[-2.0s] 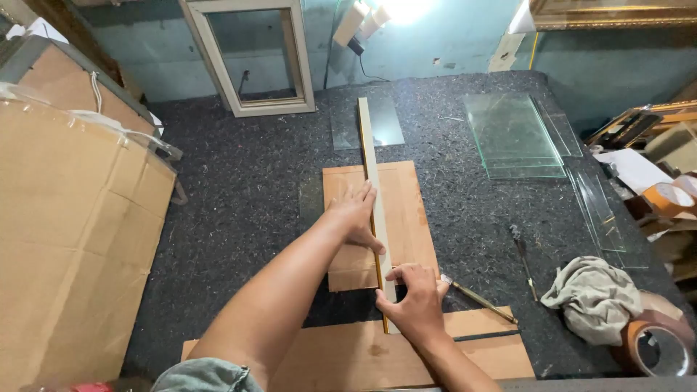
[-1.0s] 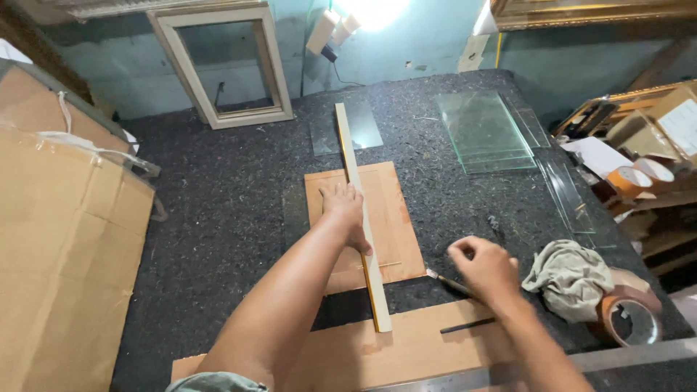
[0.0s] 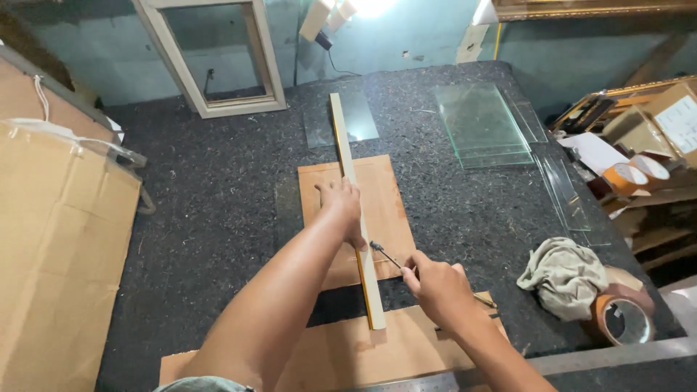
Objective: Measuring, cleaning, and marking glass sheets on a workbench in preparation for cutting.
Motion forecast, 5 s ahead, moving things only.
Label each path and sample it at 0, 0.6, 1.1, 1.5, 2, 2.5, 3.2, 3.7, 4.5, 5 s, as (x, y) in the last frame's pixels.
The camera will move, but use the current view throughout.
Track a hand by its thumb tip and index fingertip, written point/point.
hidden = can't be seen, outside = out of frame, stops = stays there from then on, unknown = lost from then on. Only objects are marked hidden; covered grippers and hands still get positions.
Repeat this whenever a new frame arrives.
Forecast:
cream wooden straightedge with gold edge: (355, 207) (353, 202) (357, 207) (358, 208) (357, 207) (357, 207) (349, 196) (352, 201) (351, 201) (346, 194)
thin dark oil brush: (391, 259) (361, 169) (391, 292) (487, 264) stops
brass-handled glass cutter: (485, 302) (485, 302) (485, 302) (485, 302) (465, 318) (406, 268) (331, 137) (340, 208) (327, 213) (330, 141)
left hand: (366, 253)/(354, 186) (353, 204)/(356, 183) (367, 247)/(355, 188) (373, 252)/(356, 190) (371, 253)/(355, 192) (371, 250)/(357, 189) (353, 205)/(353, 179) (354, 206)/(357, 187) (361, 230)/(355, 187) (342, 201)/(351, 181)
right hand: (407, 269)/(410, 275) (367, 183)/(374, 184) (401, 318)/(406, 312) (494, 284)/(497, 279) (476, 296)/(482, 292) (424, 249)/(420, 240) (364, 163)/(363, 168) (381, 230)/(381, 227) (382, 241)/(381, 240) (364, 163)/(362, 168)

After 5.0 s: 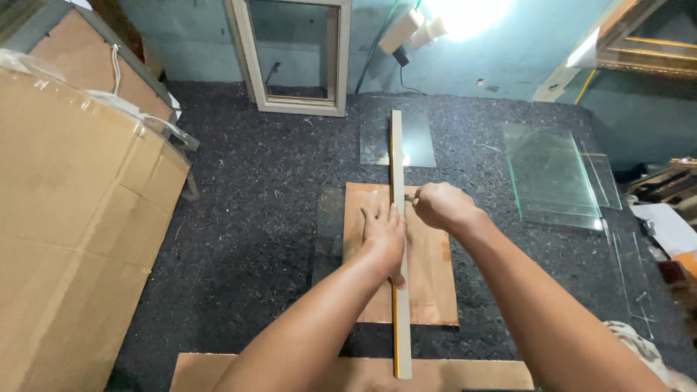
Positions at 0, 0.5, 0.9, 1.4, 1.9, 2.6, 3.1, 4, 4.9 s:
cream wooden straightedge with gold edge: (400, 236) (399, 238) (400, 238) (397, 238) (398, 239) (396, 240) (397, 240) (400, 246) (400, 314)
brass-handled glass cutter: (414, 198) (435, 328) (428, 310) (412, 198) (410, 193) (409, 192) (411, 192) (425, 331) (537, 359)
left hand: (396, 244)/(406, 222) (403, 297)/(405, 222) (402, 286)/(404, 228) (394, 248)/(404, 220) (390, 244)/(402, 221) (391, 247)/(401, 226) (396, 256)/(402, 226) (405, 306)/(404, 232) (379, 384)/(387, 336)
right hand: (420, 201)/(414, 203) (444, 346)/(430, 337) (437, 325)/(427, 316) (414, 198)/(410, 197) (412, 192)/(410, 194) (414, 188)/(426, 198) (408, 191)/(419, 196) (433, 366)/(423, 351) outside

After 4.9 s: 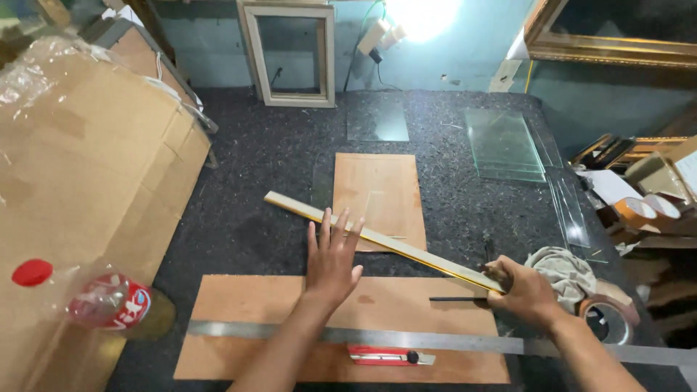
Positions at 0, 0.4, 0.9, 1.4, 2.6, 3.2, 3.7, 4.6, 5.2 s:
cream wooden straightedge with gold edge: (381, 241) (370, 298) (376, 306) stops
brass-handled glass cutter: (495, 274) (498, 298) (461, 257) (432, 288) hidden (425, 271) stops
clear glass sheet: (351, 198) (351, 198) (351, 198) (351, 198) (362, 198) (377, 210) (357, 195) (460, 224) (462, 216)
narrow glass offcut strip: hidden hidden hidden hidden hidden (431, 213) (521, 219) (579, 204) (576, 201)
left hand: (360, 269)/(362, 222) (367, 306)/(373, 293) (377, 300)/(364, 286) (317, 245)/(299, 235) (316, 223)/(317, 213) (326, 254)/(331, 241) (331, 235)/(331, 222) (441, 252)/(438, 244) (446, 243)/(441, 233)
right hand: (480, 303)/(497, 283) (506, 319)/(521, 305) (473, 263)/(468, 257) (438, 290)/(431, 283) (430, 215)/(412, 226) (429, 259)/(423, 253) (520, 259)/(521, 241) (617, 225)/(619, 214) (627, 222)/(616, 215)

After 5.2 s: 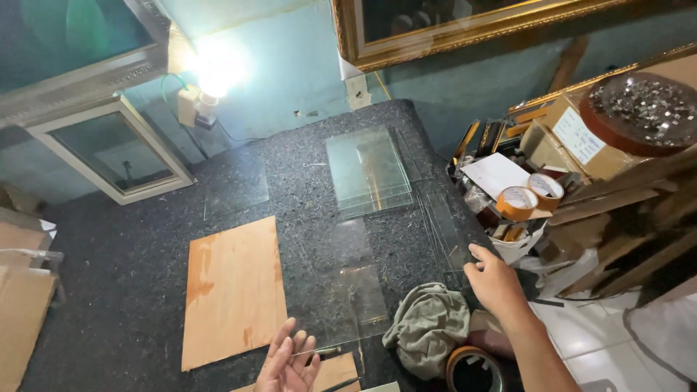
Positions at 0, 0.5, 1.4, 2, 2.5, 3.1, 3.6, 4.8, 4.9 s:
clear glass sheet: (330, 283) (315, 307) (199, 335) (217, 207) (221, 178) (219, 177) (224, 179) (227, 181) (231, 183)
narrow glass offcut strip: (446, 226) (453, 240) stops
left hand: (289, 344)/(292, 325) (271, 367)/(275, 344) outside/(165, 384) (138, 301)/(122, 296) (157, 284)/(128, 279) (158, 284)/(130, 280) (148, 283)/(124, 281) stops
right hand: (471, 263)/(471, 247) (396, 306)/(373, 308) (262, 380)/(262, 361) (254, 231)/(254, 224) (252, 193)/(247, 190) (247, 188)/(248, 196) (275, 195)/(285, 188) (218, 203)/(241, 181) (231, 200)/(257, 185)

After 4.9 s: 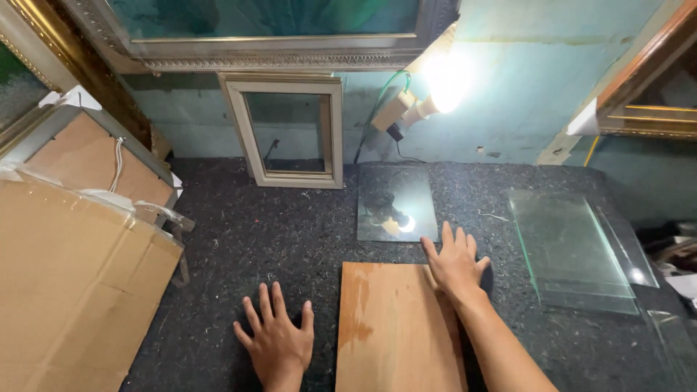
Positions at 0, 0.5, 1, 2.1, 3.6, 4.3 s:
clear glass sheet: (566, 240) (566, 240) (566, 240) (566, 240) (563, 240) (551, 367)
left hand: (309, 303)/(274, 286) (329, 346)/(298, 313) outside outside outside outside
right hand: (425, 236)/(447, 224) outside outside outside (633, 280)/(633, 279) outside

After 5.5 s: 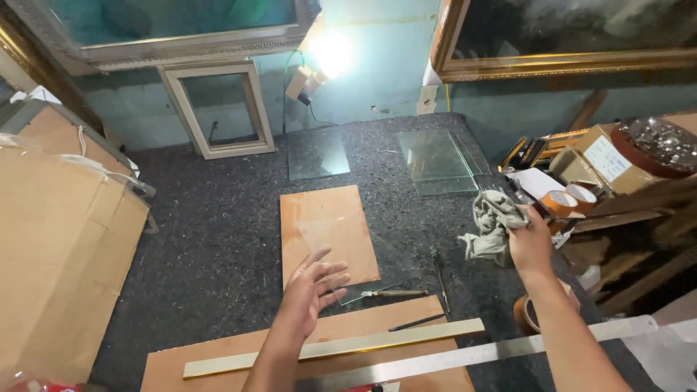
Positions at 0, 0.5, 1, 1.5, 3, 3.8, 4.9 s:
clear glass sheet: (348, 250) (355, 241) (353, 243) (347, 236) (344, 237) (348, 228) (371, 239)
crumpled grey rag: (494, 225) (359, 253) (349, 251) (388, 254) (362, 234) (344, 220) (479, 267)
left hand: (324, 263)/(330, 248) (322, 231)/(349, 241) (324, 220)/(338, 229) (351, 245)/(349, 238) (317, 235)/(321, 220) (304, 214)/(328, 198) (300, 252)/(309, 236)
right hand: (511, 225)/(506, 211) (347, 264)/(341, 243) (330, 254)/(323, 229) (389, 253)/(381, 237) (372, 236)/(356, 210) (335, 223)/(331, 207) (392, 262)/(376, 260)

